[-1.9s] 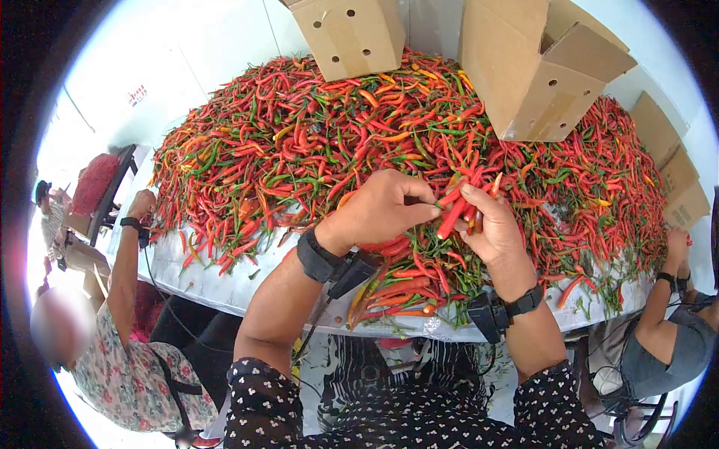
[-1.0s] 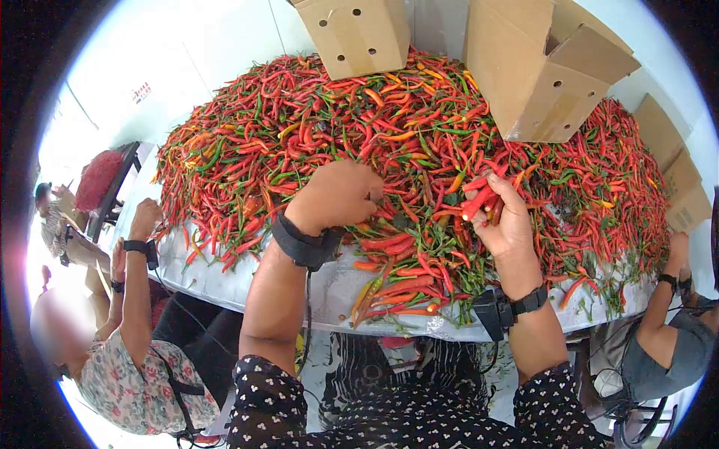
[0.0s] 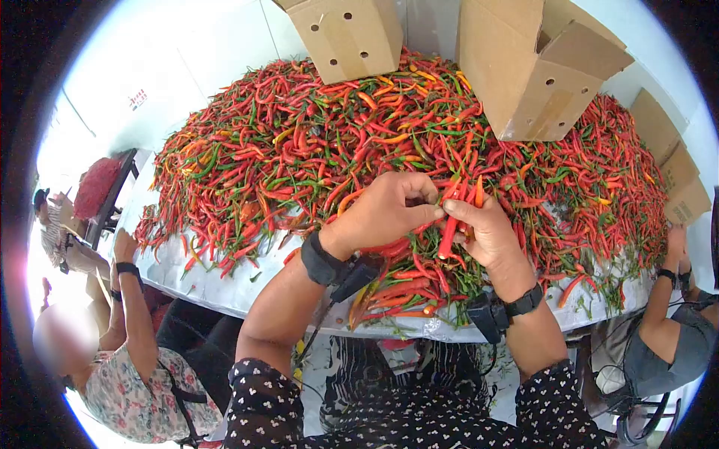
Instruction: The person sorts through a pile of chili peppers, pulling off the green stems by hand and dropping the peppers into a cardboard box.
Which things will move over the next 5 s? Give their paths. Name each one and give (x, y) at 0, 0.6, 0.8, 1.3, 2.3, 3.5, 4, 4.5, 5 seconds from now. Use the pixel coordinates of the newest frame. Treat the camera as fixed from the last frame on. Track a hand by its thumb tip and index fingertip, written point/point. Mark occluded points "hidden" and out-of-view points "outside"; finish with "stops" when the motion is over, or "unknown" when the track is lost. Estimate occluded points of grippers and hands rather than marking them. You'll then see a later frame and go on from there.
bunch of red chili peppers: (463, 211) (477, 198) (475, 200) (479, 196) (486, 196) (480, 199) (493, 187) hidden hidden
left hand: (440, 215)/(433, 212) (433, 214)/(429, 223) (435, 219)/(436, 224) (432, 210)/(435, 209) (372, 210)/(371, 197) (347, 175)/(353, 157) (383, 168)/(397, 153) (389, 174)/(399, 165) (395, 173)/(408, 166)
right hand: (447, 205)/(446, 195) (471, 187)/(470, 179) (465, 194)/(464, 184) (479, 183)/(476, 175) (498, 175)/(489, 174) (486, 178)/(477, 177) (501, 172)/(498, 165) unknown

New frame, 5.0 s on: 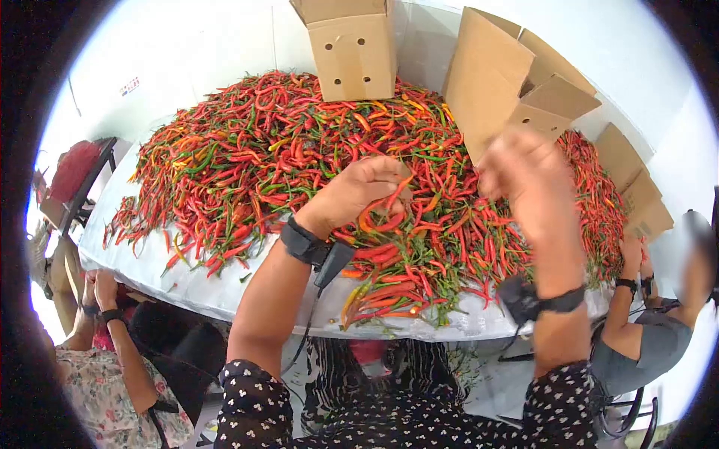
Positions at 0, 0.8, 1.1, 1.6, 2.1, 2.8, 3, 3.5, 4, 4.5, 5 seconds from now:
slender orange-red chili pepper: (397, 193) (428, 189) (427, 189) (427, 193) (437, 201) (437, 210) (438, 212) (436, 214) (435, 215) hidden hidden
curved red chili pepper: hidden hidden hidden hidden hidden hidden hidden hidden (373, 182) (424, 192) (442, 196)
left hand: (396, 187)/(407, 182) (406, 203)/(406, 206) (408, 201)/(407, 206) (412, 205)/(410, 211) (366, 178)/(363, 174) (356, 203)/(360, 195) (324, 194)/(331, 186) (359, 190)/(367, 169) (356, 191)/(353, 180) (404, 198)/(403, 201) (413, 210)/(408, 214)
right hand: (496, 144)/(483, 152) (441, 187)/(441, 186) (441, 190)/(442, 189) (445, 189)/(447, 190) (453, 192)/(450, 193) (437, 194)/(433, 197) (436, 195)/(432, 198) unknown

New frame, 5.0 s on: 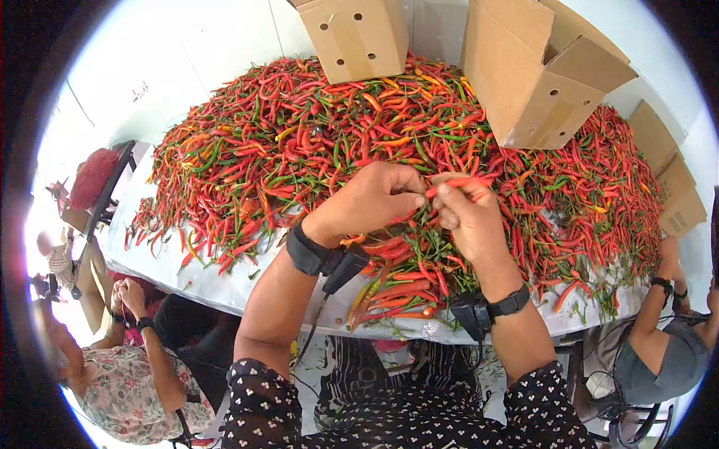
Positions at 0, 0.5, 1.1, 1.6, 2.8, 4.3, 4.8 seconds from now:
bunch of red chili peppers: hidden (467, 201) (471, 200) (470, 200) (477, 188) (486, 194) (485, 189)
red chili pepper with leafy stem: hidden hidden hidden hidden (427, 172) (428, 188) (436, 187)
left hand: (422, 202)/(417, 206) (365, 170)/(362, 168) (353, 165)/(354, 158) (369, 170)/(380, 160) (416, 168)/(400, 180) (419, 165)/(430, 180) (424, 158)/(434, 183)
right hand: (439, 189)/(432, 182) (467, 176)/(457, 179) (464, 175)/(457, 183) (458, 179)/(453, 186) (459, 180)/(457, 182) (454, 193)/(453, 198) (480, 174)/(478, 170)

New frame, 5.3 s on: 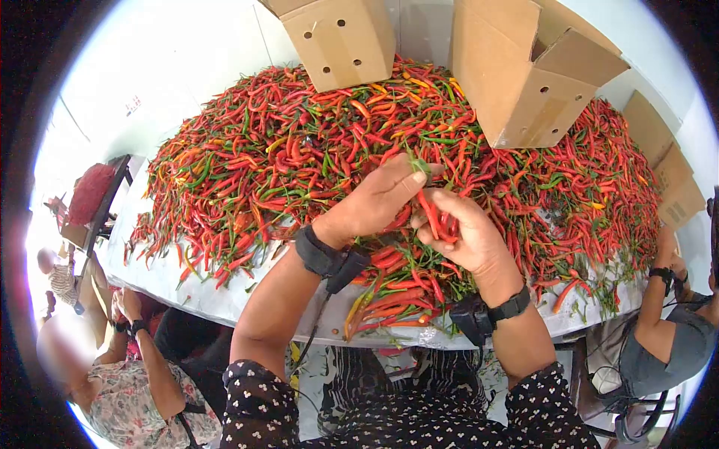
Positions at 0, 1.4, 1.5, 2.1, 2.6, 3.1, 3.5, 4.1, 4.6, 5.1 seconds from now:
bunch of red chili peppers: (447, 227) (453, 212) (454, 211) (471, 204) (469, 206) (468, 207) (466, 208) (461, 212) (461, 208) (463, 206)
red chili pepper: hidden hidden hidden hidden hidden hidden (373, 169) (428, 193) hidden hidden
left hand: (422, 175)/(437, 172) (419, 198)/(411, 195) (413, 188)/(408, 189) (362, 201)/(367, 196) (324, 184)/(326, 176) (351, 214)/(362, 186) (358, 186)/(349, 188) (403, 204)/(404, 213) (416, 238)/(422, 229) (359, 217)/(366, 198)
right hand: (440, 194)/(426, 201) (424, 223)/(415, 216) (428, 220)/(416, 213) (470, 178)/(458, 178) (464, 179)/(455, 178) (462, 179)/(454, 180) (460, 182)/(452, 182) (432, 200)/(425, 193) (454, 180)/(454, 191) (465, 179)/(456, 184)

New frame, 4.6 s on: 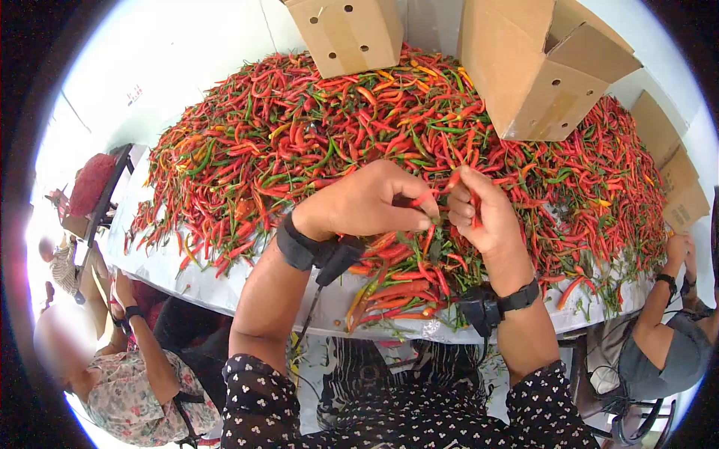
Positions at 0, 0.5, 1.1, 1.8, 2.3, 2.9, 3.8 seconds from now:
left hand: (423, 228)/(429, 219) (363, 205)/(371, 186) (390, 185)/(381, 179) (346, 199)/(357, 183) (308, 165)/(308, 163) (336, 242)/(356, 201) (317, 211)/(324, 199)

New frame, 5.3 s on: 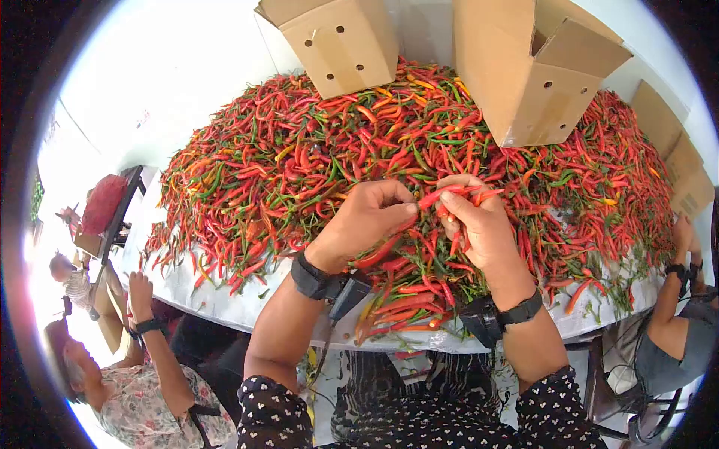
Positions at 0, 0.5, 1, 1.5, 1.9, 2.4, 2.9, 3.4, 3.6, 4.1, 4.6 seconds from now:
bunch of red chili peppers: (467, 213) (460, 217) (472, 206) (474, 206) (477, 207) (475, 209) (455, 228) (453, 230) (455, 227) (459, 226) (465, 224)
left hand: (416, 209)/(412, 214) (424, 215)/(421, 216) (347, 189)/(347, 164) (344, 200)/(348, 182) (342, 208)/(337, 197) (349, 207)/(344, 199) (382, 188)/(378, 182) (370, 190)/(368, 186) (366, 206)/(362, 188) (355, 201)/(346, 183) (339, 235)/(335, 222)
right hand: (445, 196)/(442, 187) (455, 188)/(446, 185) (475, 176)/(466, 185) (479, 177)/(471, 183) (480, 176)/(472, 184) (477, 177)/(469, 184) (446, 196)/(440, 203) (433, 208)/(426, 209) (439, 204)/(429, 205) (443, 199)/(435, 200) (449, 193)/(441, 194)

